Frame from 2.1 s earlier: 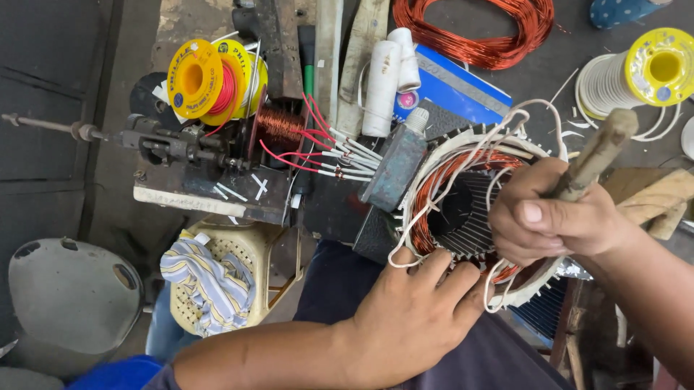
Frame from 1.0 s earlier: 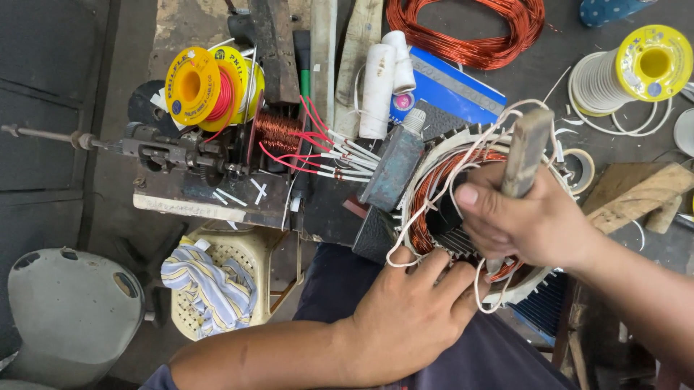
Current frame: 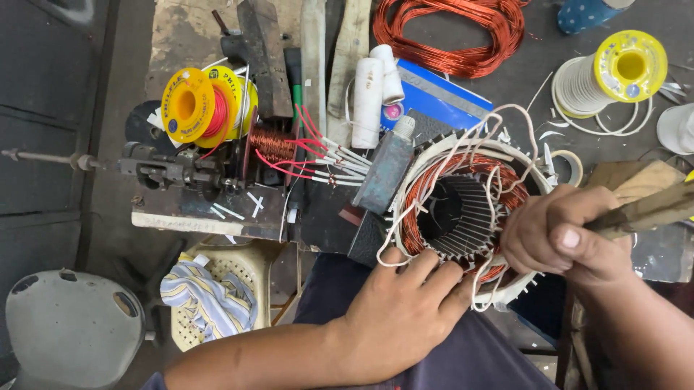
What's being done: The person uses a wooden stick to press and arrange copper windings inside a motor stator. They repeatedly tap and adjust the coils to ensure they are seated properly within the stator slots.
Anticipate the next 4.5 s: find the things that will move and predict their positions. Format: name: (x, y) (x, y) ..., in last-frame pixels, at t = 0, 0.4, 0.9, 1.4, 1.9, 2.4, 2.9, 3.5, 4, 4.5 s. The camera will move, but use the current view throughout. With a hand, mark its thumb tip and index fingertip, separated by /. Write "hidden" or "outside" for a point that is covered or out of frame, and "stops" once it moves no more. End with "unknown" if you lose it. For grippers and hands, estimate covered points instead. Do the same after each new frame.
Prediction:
wooden stick: (607, 225) (587, 206) (536, 173) (511, 174) (504, 170) (548, 240) (628, 206) (596, 241) (610, 219) (595, 228)
right hand: (561, 237)/(573, 252) (540, 243)/(560, 247) (490, 185)/(519, 217) (470, 194)/(502, 217) (458, 179)/(495, 214) (488, 249)/(520, 261) (587, 212)/(597, 242) (532, 251)/(558, 267) (555, 224)/(573, 245) (537, 242)/(561, 262)

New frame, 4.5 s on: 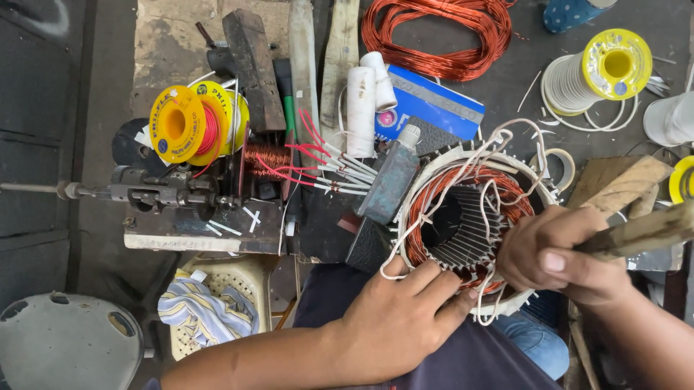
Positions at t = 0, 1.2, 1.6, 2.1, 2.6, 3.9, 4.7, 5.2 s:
wooden stick: (602, 245) (611, 241) (588, 253) (622, 227) (600, 232) (615, 227) (567, 245) (559, 304)
left hand: (456, 306)/(472, 292) (457, 306)/(473, 291) (459, 309)/(476, 290) (462, 307)/(475, 291) (464, 307)/(477, 292) (466, 307)/(479, 291) (467, 310)/(479, 291) (459, 311)/(457, 304)
right hand: (545, 261)/(569, 277) (554, 246)/(577, 265) (525, 281)/(552, 285) (587, 234)/(597, 255) (544, 251)/(571, 267) (565, 248)/(585, 264) (527, 297)/(551, 276) (490, 322)/(527, 319)

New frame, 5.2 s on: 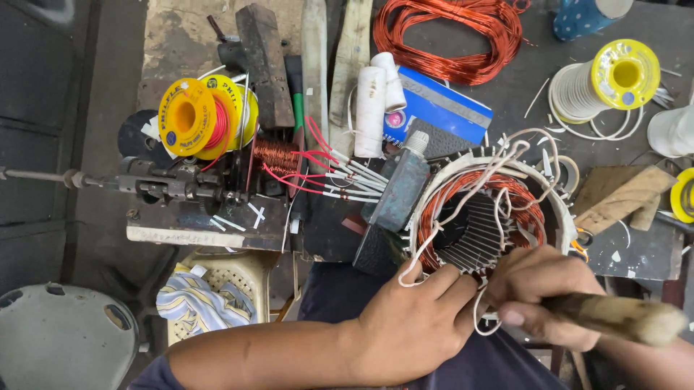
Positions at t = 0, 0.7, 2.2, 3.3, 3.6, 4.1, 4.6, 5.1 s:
wooden stick: (575, 308) (594, 285) (577, 261) (633, 319) (620, 377) (621, 355) (637, 322) (602, 379)
motor stator with copper windings: (484, 233) (483, 230) (483, 229) (495, 233) (491, 233) (494, 246) (491, 241) (493, 237)
left hand: (468, 312)/(465, 305) (469, 309)/(480, 292) (475, 309)/(476, 299) (458, 309)/(463, 296) (458, 307)/(455, 301) (442, 298)/(456, 300) (450, 309)/(455, 306) (452, 305)/(445, 310)
right hand: (505, 323)/(540, 321) (520, 279)/(552, 293) (517, 287)/(552, 277) (572, 313)/(582, 323) (540, 365)/(562, 362) (631, 357)/(633, 355) (592, 311)/(598, 320) (536, 364)/(556, 367)

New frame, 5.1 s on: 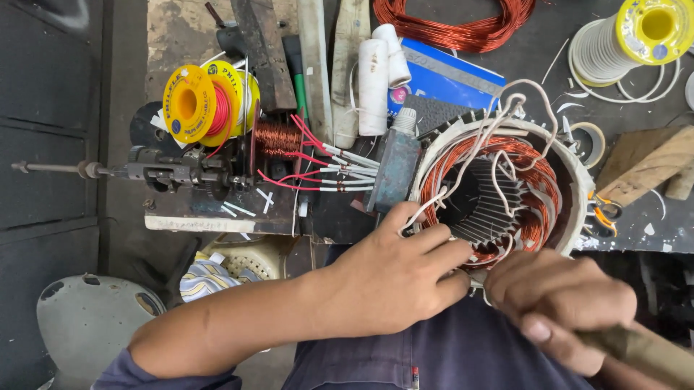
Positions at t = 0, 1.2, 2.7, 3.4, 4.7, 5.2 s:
wooden stick: (607, 338) (592, 360) (588, 246) (620, 253) (524, 331) (589, 321)
motor stator with copper windings: (493, 200) (495, 197) (492, 197) (491, 197) (527, 224) (548, 250)
left hand: (451, 273)/(445, 279) (446, 271)/(440, 268) (501, 273)/(514, 245) (497, 286)/(514, 260) (462, 247)/(463, 230) (495, 304)/(459, 289)
right hand: (533, 325)/(559, 329) (526, 335)/(546, 338) (641, 274)/(689, 281) (669, 285)/outside (514, 302)/(523, 297) (555, 307)/(554, 291)

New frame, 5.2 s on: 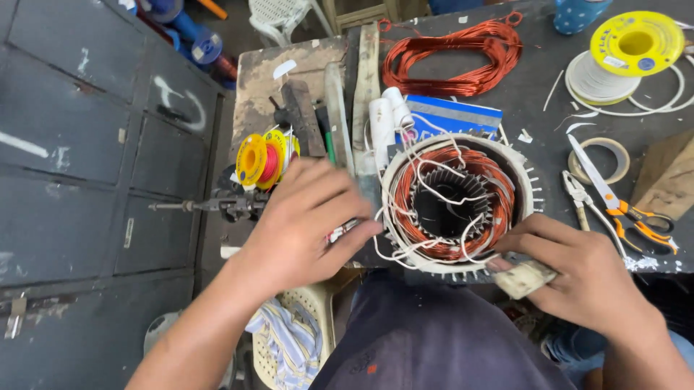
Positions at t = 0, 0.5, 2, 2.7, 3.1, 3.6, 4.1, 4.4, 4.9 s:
wooden stick: (526, 277) (448, 309) (446, 221) (474, 303) (520, 299) (612, 273) (514, 147) (502, 154) (488, 233)
motor stator with copper windings: (453, 206) (440, 192) (446, 195) (447, 200) (450, 205) (450, 207) (450, 193) stops
left hand: (389, 230)/(370, 225) (392, 229)/(413, 184) (390, 251)/(400, 233) (386, 229)/(393, 224) (388, 253)/(402, 250) (426, 273)/(434, 267) (438, 264)/(440, 265) (436, 262)/(445, 260) (428, 263)/(436, 264)
right hand: (495, 267)/(494, 255) (428, 274)/(431, 260) (437, 239)/(442, 244) (451, 285)/(469, 261) (485, 280)/(493, 257) (579, 269)/(590, 266) (493, 154)/(516, 196) (477, 167)/(491, 199) (435, 237)/(460, 251)

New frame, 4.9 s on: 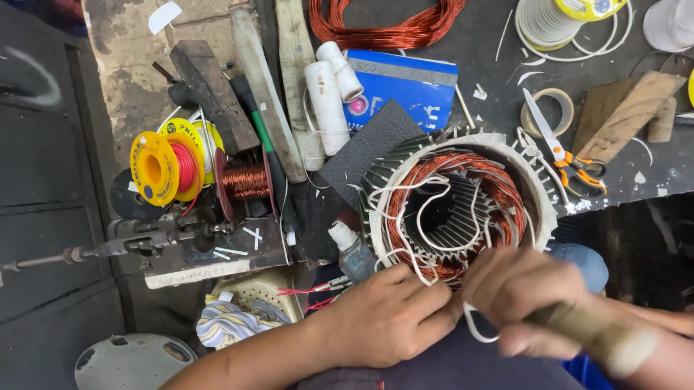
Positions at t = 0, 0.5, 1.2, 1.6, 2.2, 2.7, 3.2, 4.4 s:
wooden stick: (569, 322) (580, 315) (604, 302) (594, 273) (647, 270) (607, 263) (634, 274) (609, 293)
left hand: (449, 311)/(452, 304) (445, 306)/(457, 294) (446, 294)/(455, 287) (446, 295)/(449, 288) (440, 291)/(444, 294) (441, 299)/(445, 296) (437, 302)/(442, 294) (431, 306)/(426, 291)
right hand: (508, 345)/(516, 327) (552, 363)/(559, 334) (549, 314)/(558, 317) (537, 283)/(551, 296) (673, 283)/(655, 287) (564, 288)/(572, 292) (606, 293)/(601, 296) (673, 320)/(656, 299)

